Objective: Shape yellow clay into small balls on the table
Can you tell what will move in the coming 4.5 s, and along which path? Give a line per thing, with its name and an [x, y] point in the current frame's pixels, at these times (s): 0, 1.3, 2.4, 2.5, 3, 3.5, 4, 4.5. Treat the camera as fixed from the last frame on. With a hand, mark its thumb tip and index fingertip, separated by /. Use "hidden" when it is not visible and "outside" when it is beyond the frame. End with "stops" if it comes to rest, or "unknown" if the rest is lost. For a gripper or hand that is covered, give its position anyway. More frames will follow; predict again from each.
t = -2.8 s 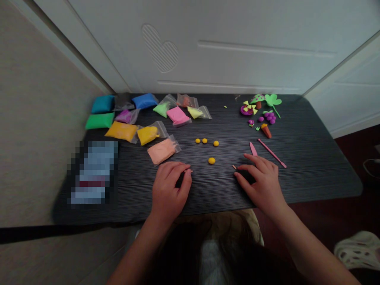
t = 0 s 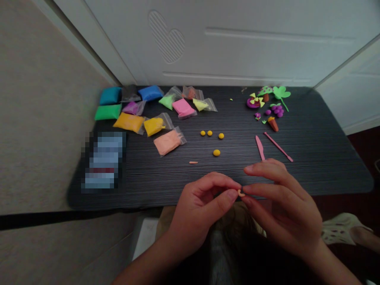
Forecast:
small peach clay piece: [240, 193] [236, 184] [233, 183] [233, 183] [232, 183] [232, 183] [228, 185] [231, 169]
left hand: [235, 193]/[240, 191] [232, 186]/[235, 185] [231, 184]/[234, 182] [230, 184]/[233, 182] [231, 184]/[234, 182] [223, 179]/[227, 179] [216, 180]/[220, 178] [205, 172]/[209, 168]
right hand: [248, 199]/[247, 195] [244, 191]/[240, 186] [237, 188]/[233, 182] [237, 189]/[234, 183] [235, 190]/[231, 181] [237, 188]/[232, 181] [231, 187]/[230, 185] [234, 172]/[234, 169]

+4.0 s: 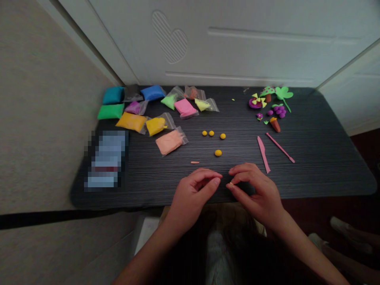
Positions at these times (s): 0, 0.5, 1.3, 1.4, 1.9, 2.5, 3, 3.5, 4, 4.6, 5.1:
pink plastic clay knife: [263, 154] [263, 154] [263, 154] [263, 154] [263, 154] [263, 154] [263, 154] [262, 150] [257, 147] [249, 169] [243, 174]
small peach clay piece: [230, 185] [233, 169] hidden hidden hidden hidden [237, 163] [238, 163] [238, 166] [237, 168] [236, 169]
left hand: [218, 179]/[222, 178] [207, 172]/[211, 168] [201, 170]/[206, 164] [201, 169]/[206, 164] [201, 169]/[207, 165] [202, 168]/[206, 165] [204, 167]/[208, 164] [223, 170]/[229, 164] [235, 163]/[240, 166] [237, 173]/[236, 169] [236, 171]/[235, 173]
right hand: [233, 187]/[232, 185] [235, 172]/[235, 169] [239, 184]/[235, 167] [239, 187]/[233, 172] [240, 188]/[234, 168] [240, 189]/[234, 167] [240, 187]/[236, 165] [266, 166]/[264, 157] [266, 155]/[262, 157] [256, 182]/[251, 176] [252, 187]/[247, 180]

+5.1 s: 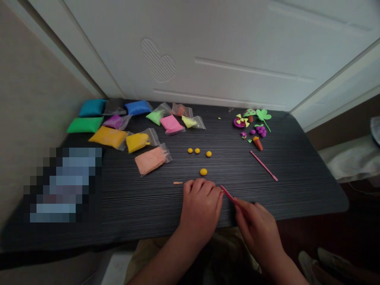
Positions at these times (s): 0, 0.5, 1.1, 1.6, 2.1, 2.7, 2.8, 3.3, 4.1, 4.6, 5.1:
pink plastic clay knife: [230, 196] [227, 195] [228, 194] [241, 179] [237, 175] stops
left hand: [222, 194]/[222, 196] [222, 194]/[223, 194] [208, 196]/[210, 195] [179, 188]/[182, 186] [179, 187]/[182, 183] [178, 185]/[179, 179] [178, 186]/[179, 182] [177, 188]/[179, 182] [175, 186]/[176, 178] [175, 186]/[175, 183] [173, 188]/[177, 180]
right hand: [239, 211]/[234, 203] [234, 209]/[229, 201] [235, 210]/[230, 201] [245, 194]/[244, 184] [242, 189]/[239, 177] [246, 193]/[243, 184] [246, 193]/[242, 185] [233, 198]/[228, 190] [239, 196]/[234, 190] stops

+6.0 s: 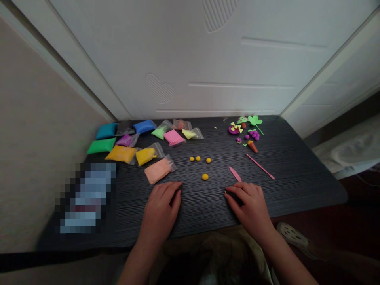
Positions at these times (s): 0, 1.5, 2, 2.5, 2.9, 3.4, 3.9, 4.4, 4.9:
bag of peach clay: [159, 169] [159, 169] [159, 169] [159, 169] [159, 169] [159, 169] [159, 169] [159, 169] [153, 164]
left hand: [180, 193]/[182, 185] [182, 194]/[182, 185] [182, 193]/[182, 186] [181, 194]/[181, 186] [181, 193]/[182, 186] [176, 194]/[178, 186] [177, 192]/[179, 184] [175, 190]/[175, 182] [153, 173]/[161, 166]
right hand: [228, 195]/[226, 190] [230, 197]/[225, 189] [229, 199]/[224, 191] [229, 201]/[223, 192] [229, 200]/[224, 190] [228, 203]/[224, 193] stops

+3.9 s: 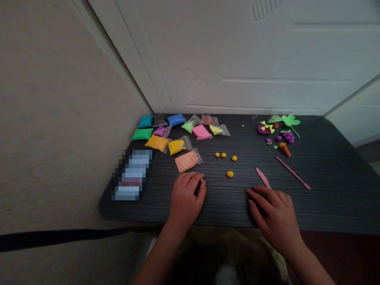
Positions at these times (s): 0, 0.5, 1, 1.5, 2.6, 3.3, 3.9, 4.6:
bag of peach clay: [187, 162] [187, 162] [183, 154] stops
left hand: [203, 183]/[205, 177] [201, 181]/[202, 173] [182, 162]/[189, 157] [200, 181]/[203, 174] [205, 187]/[209, 180] [204, 183]/[202, 179] [204, 184]/[203, 181] [213, 175]/[207, 178]
right hand: [253, 203]/[248, 193] [254, 203]/[249, 192] [252, 204]/[248, 193] [253, 206]/[248, 193] [255, 206]/[249, 193] [257, 205]/[252, 194] [256, 204]/[250, 194] [244, 167]/[239, 160]

